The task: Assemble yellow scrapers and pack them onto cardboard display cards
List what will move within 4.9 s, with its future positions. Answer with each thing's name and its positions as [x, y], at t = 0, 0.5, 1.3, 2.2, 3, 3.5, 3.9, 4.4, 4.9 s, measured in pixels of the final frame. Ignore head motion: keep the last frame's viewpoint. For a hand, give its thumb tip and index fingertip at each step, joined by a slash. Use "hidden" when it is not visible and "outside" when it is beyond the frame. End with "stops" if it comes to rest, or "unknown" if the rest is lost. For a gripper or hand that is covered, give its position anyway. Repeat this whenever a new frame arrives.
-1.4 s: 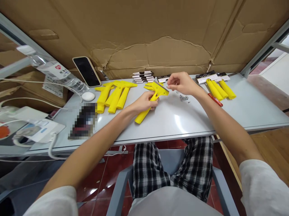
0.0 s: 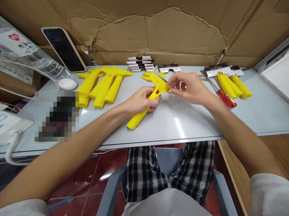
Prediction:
right hand: [166, 92]/[168, 86] [167, 91]/[166, 85] [165, 89]/[165, 83] [166, 89]/[166, 81] [165, 89]/[166, 82] [165, 88]/[167, 81] [164, 87]/[169, 81] [163, 87]/[167, 83] [201, 77]/[206, 78]

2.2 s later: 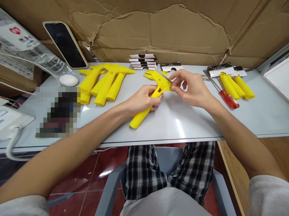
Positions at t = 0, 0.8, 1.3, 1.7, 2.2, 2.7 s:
right hand: [169, 88]/[169, 80] [167, 87]/[168, 80] [167, 86]/[169, 80] [167, 86]/[171, 80] [166, 85]/[170, 82] [204, 76]/[210, 78]

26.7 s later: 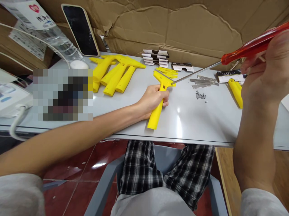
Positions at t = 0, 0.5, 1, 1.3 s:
red-handled screwdriver: hidden hidden [231, 72] [220, 90]
left hand: [172, 96]/[165, 93] [172, 98]/[169, 89] [168, 84]/[167, 85] [169, 82]/[168, 84]

